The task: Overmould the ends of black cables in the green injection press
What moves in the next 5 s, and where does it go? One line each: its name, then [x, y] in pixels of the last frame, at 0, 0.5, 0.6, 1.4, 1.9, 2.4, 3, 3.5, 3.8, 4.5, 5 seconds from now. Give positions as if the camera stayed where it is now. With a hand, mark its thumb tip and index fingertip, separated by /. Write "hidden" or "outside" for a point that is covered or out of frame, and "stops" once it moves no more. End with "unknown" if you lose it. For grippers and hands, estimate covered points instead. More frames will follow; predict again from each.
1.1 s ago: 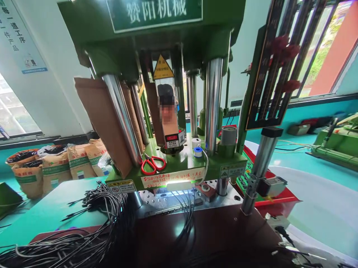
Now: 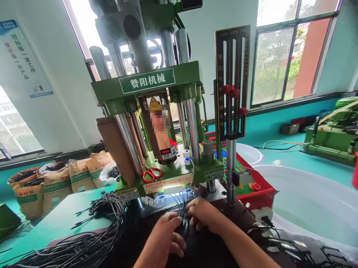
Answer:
bunch of black cables: [184, 214] [163, 221] [163, 221] [175, 220] stops
bunch of black cables with metal plugs: hidden hidden hidden [170, 248] [171, 247] [169, 251] [169, 246] [172, 240] [195, 240] outside outside
right hand: [189, 215]/[188, 214] [184, 228]/[170, 215] [184, 229]/[167, 214] [181, 248]/[181, 248] [181, 242]/[180, 240] [178, 247]/[179, 247] [184, 251]/[184, 247] [197, 228]/[191, 226] [255, 224]/[242, 220] [232, 240]/[216, 238] [216, 211]/[213, 210]

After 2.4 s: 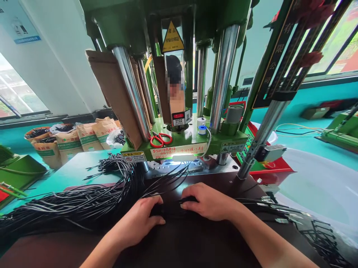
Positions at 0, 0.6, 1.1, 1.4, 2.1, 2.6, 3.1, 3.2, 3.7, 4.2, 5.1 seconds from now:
bunch of black cables with metal plugs: [173, 209] [173, 205] [177, 201] [199, 203] [250, 246] [235, 237] [233, 230] [235, 230] [233, 227] [232, 230] [214, 220]
left hand: [162, 219]/[163, 209] [160, 210]/[158, 209] [159, 206]/[157, 205] [160, 211]/[158, 208] outside outside/[250, 251] [247, 259]/[240, 235] [234, 237]/[234, 229] [244, 246]/[226, 234] [232, 231]/[218, 226] [223, 224]/[219, 222]
right hand: [182, 207]/[183, 207] [188, 212]/[188, 208] [203, 194]/[196, 191] [265, 196]/[250, 191] [244, 209]/[225, 205] [229, 182]/[223, 180] [226, 188]/[222, 179] [226, 191]/[220, 181] [222, 197]/[220, 178] [226, 191]/[220, 179] [209, 190]/[210, 200]

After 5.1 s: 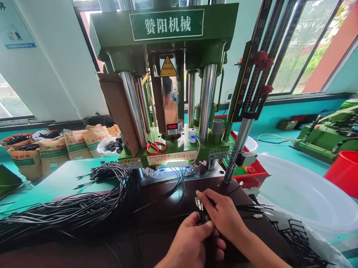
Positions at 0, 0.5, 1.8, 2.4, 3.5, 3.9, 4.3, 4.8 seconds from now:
bunch of black cables with metal plugs: [204, 219] [190, 222] [201, 225] [199, 221] [202, 222] [199, 222] [200, 225] [199, 226]
dark metal plug holder bar: hidden [187, 181] [211, 204] [215, 205] [214, 204] [214, 204] [212, 206] [211, 209]
left hand: [212, 221]/[209, 220] [196, 217]/[196, 218] [219, 230]/[214, 239] [212, 219]/[211, 223] [213, 220]/[214, 227] [210, 216]/[209, 224] [214, 221]/[211, 235] [214, 223]/[210, 237]
right hand: [200, 192]/[201, 202] [187, 183]/[186, 181] [219, 207]/[209, 197] [222, 208]/[214, 198] [222, 207]/[213, 199] [221, 207]/[212, 198] [219, 209]/[210, 200] [216, 211]/[209, 202]

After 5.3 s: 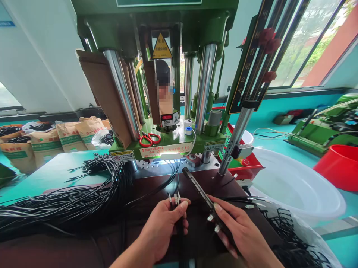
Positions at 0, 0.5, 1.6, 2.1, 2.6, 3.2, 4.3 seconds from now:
bunch of black cables with metal plugs: [178, 214] [187, 216] [186, 219] [188, 220] [187, 222] [182, 220] [194, 236]
dark metal plug holder bar: [206, 202] [205, 203] [205, 205] [203, 208] [203, 210] [208, 210] [204, 217]
left hand: [192, 205]/[190, 205] [201, 213]/[199, 223] [192, 209]/[191, 207] [196, 208]/[193, 213] [196, 209]/[191, 214] [184, 206]/[185, 205] [192, 211]/[189, 214]
right hand: [213, 205]/[203, 196] [211, 205]/[202, 198] [213, 209]/[203, 200] [210, 210]/[200, 201] [208, 214]/[199, 204] [216, 213]/[207, 204] [211, 219]/[199, 212]

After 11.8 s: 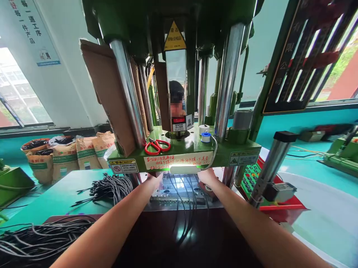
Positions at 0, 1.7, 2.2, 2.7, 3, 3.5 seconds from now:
bunch of black cables with metal plugs: [186, 219] [170, 209] [170, 204] [174, 206] [183, 214] [182, 214]
right hand: [192, 165]/[193, 163] [171, 180]/[173, 180] [172, 178]/[171, 178] [173, 178]/[177, 176] [193, 182]/[191, 183] [188, 184]/[184, 183]

